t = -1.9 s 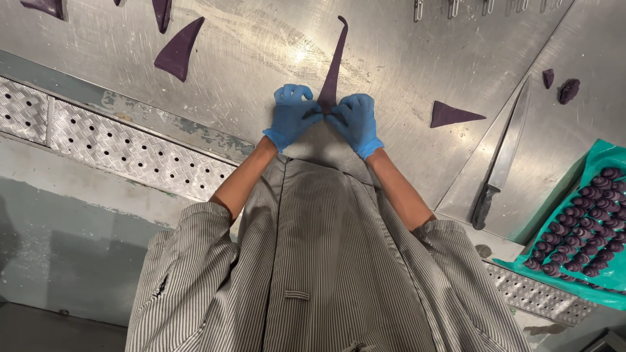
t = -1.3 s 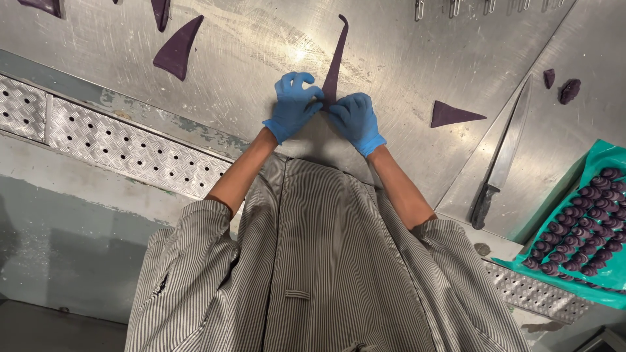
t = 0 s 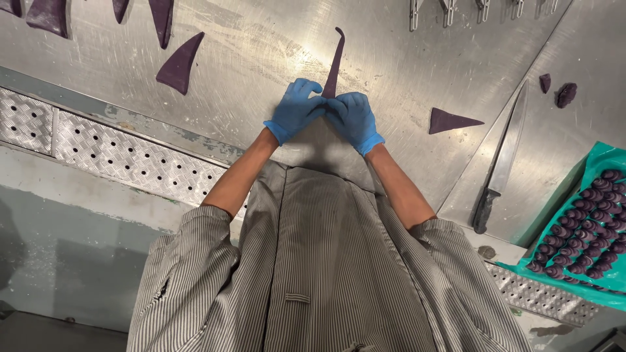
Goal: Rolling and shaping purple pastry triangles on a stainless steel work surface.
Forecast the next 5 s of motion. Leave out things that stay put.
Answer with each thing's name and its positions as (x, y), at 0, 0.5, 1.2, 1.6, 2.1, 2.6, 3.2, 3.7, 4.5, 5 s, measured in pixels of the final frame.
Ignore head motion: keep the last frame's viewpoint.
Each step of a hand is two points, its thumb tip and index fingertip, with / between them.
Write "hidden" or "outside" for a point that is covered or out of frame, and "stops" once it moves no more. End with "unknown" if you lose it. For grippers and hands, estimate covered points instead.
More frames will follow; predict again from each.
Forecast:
purple pastry dough piece: (331, 92) (330, 94) (335, 81) (371, 109) (433, 170) (481, 208) (495, 221) (497, 214) stops
left hand: (324, 110)/(323, 101) (323, 109)/(324, 98) (331, 88)/(332, 74) (359, 115)/(371, 102) (420, 180)/(429, 153) (466, 213)/(478, 192) (487, 228)/(495, 205) (479, 219)/(486, 195) (485, 224)/(491, 197) (489, 224)/(496, 196)
right hand: (325, 113)/(329, 99) (330, 110)/(332, 95) (334, 94)/(362, 61) (372, 120)/(378, 79) (433, 185)/(455, 142) (484, 217)/(520, 184) (497, 225)/(529, 195) (499, 228)/(532, 197) (502, 223)/(529, 197) (504, 222)/(531, 200)

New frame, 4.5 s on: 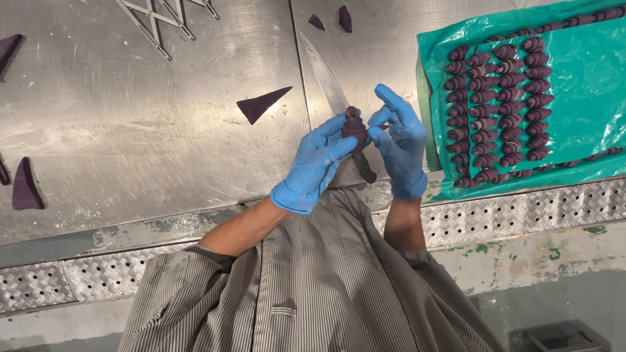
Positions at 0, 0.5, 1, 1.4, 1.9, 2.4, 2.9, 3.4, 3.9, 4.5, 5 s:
purple pastry dough piece: (354, 128) (358, 128) (357, 127) (362, 129) (388, 123) (435, 146) (576, 94) (564, 87) (588, 52) hidden hidden
purple pastry dough piece: (259, 105) (259, 105) (259, 105) (259, 105) (259, 105) (259, 105) (259, 105) (259, 105) (284, 107) (248, 160) (220, 173)
left hand: (351, 142)/(355, 115) (349, 140)/(352, 111) (350, 142)/(356, 120) (348, 139)/(354, 115) (368, 122)/(378, 105) (394, 133)/(396, 121) (307, 117)/(309, 123) (281, 118)/(283, 129) (272, 123)/(266, 111) (266, 163)/(265, 156) (256, 188)/(247, 178)
right hand: (365, 132)/(381, 91) (372, 130)/(385, 92) (374, 130)/(386, 91) (375, 131)/(388, 95) (401, 132)/(393, 99) (436, 152)/(437, 145) (585, 91)/(577, 100) (574, 82)/(570, 97) (566, 67)/(573, 68) (283, 138)/(269, 141) (237, 153)/(235, 152)

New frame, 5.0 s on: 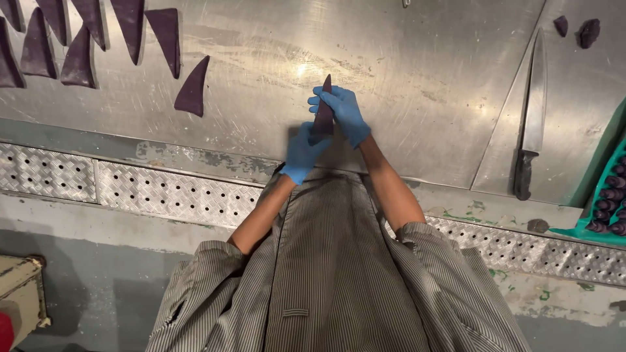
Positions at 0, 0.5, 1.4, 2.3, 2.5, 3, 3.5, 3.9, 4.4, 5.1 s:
purple pastry dough piece: (324, 112) (330, 103) (333, 90) (328, 85) (326, 87) (322, 86) (322, 83) stops
left hand: (327, 138)/(316, 124) (345, 158)/(334, 120) (355, 157)/(341, 121) (310, 115)/(309, 111) (315, 111)/(310, 107) (312, 105)/(307, 97) (311, 116)/(313, 108) (317, 110)/(310, 106) (317, 101)/(312, 89) (319, 105)/(317, 98)
right hand: (323, 92)/(316, 89) (330, 85)/(322, 83) outside (341, 116)/(337, 109) (335, 116)/(335, 108) (328, 110)/(334, 104) (329, 115)/(327, 105) (324, 111)/(327, 103) (325, 112)/(327, 104) (326, 105)/(326, 94)

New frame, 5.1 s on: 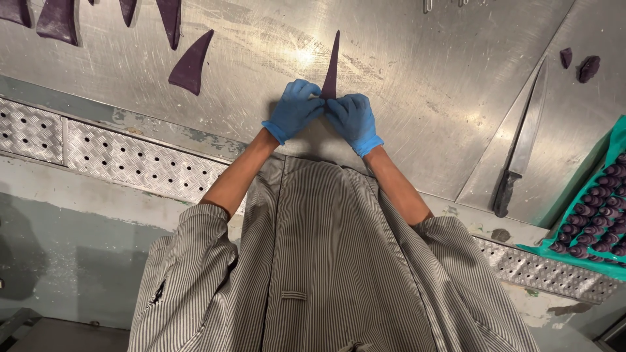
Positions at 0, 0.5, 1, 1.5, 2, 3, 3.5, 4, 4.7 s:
purple pastry dough piece: (330, 85) (330, 83) (330, 80) (331, 65) (341, 84) (423, 147) (467, 151) (478, 151) (478, 153)
left hand: (322, 111)/(322, 103) (324, 107)/(321, 96) (325, 104)/(325, 91) (328, 98)/(337, 76) (337, 88)/(343, 77) (415, 162)/(425, 142) (455, 159)/(463, 134) (463, 161)/(472, 136) (464, 162)/(472, 138)
right hand: (329, 111)/(330, 101) (330, 107)/(331, 97) (329, 104)/(330, 94) (330, 97)/(331, 86) (344, 94)/(359, 53) (428, 163)/(451, 118) (479, 161)/(506, 122) (490, 162)/(516, 124) (498, 165)/(527, 130)

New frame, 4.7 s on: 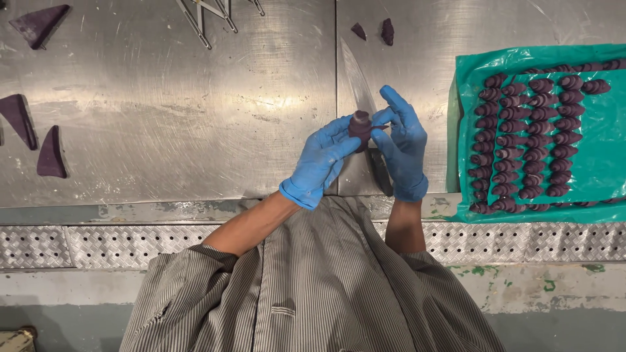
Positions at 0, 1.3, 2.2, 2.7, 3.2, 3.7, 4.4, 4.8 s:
purple pastry dough piece: (360, 129) (411, 132) (564, 150) hidden hidden hidden hidden hidden
purple pastry dough triangle: (51, 156) (51, 156) (51, 156) (51, 156) (51, 156) (116, 177) (132, 181) (171, 171)
purple pastry dough triangle: hidden hidden hidden hidden hidden hidden (262, 130) (407, 93)
left hand: (353, 142)/(357, 119) (402, 121)/(400, 97) (326, 106)/(329, 100) (247, 107)/(253, 115) (194, 148)/(171, 141) (196, 160)/(193, 158) (227, 153)/(232, 149) (229, 155)/(237, 148)
right hand: (373, 132)/(388, 91) (415, 146)/(416, 117) (576, 144)/(569, 154) (614, 167)/(605, 180) (394, 165)/(395, 165) (255, 161)/(252, 144) (266, 134)/(260, 130) (402, 101)/(403, 92)

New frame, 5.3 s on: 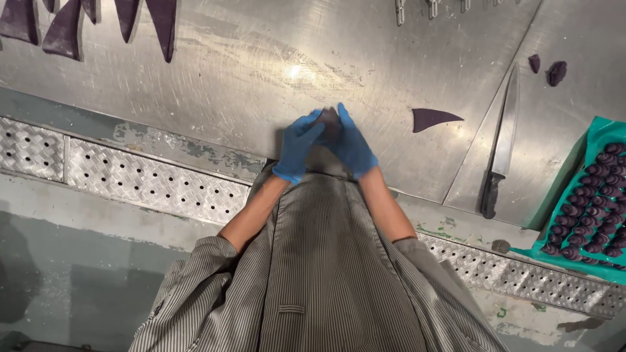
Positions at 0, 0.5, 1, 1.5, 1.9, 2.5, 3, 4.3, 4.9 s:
purple pastry dough triangle: (330, 124) (326, 109) (327, 101) (331, 76) (331, 78) (322, 84) (319, 89) (313, 86) (313, 82)
left hand: (321, 125)/(323, 121) (320, 150)/(311, 128) (340, 161)/(331, 122) (346, 163)/(335, 128) (348, 165)/(336, 132) (306, 135)/(303, 116) (300, 120)/(300, 117) (306, 122)/(304, 113) (309, 110)/(305, 99)
right hand: (340, 107)/(317, 113) (326, 97)/(318, 95) (328, 86)/(319, 86) outside/(332, 5) outside (334, 127)/(336, 110) (328, 125)/(327, 119) (315, 123)/(319, 113) (313, 117)/(317, 110)

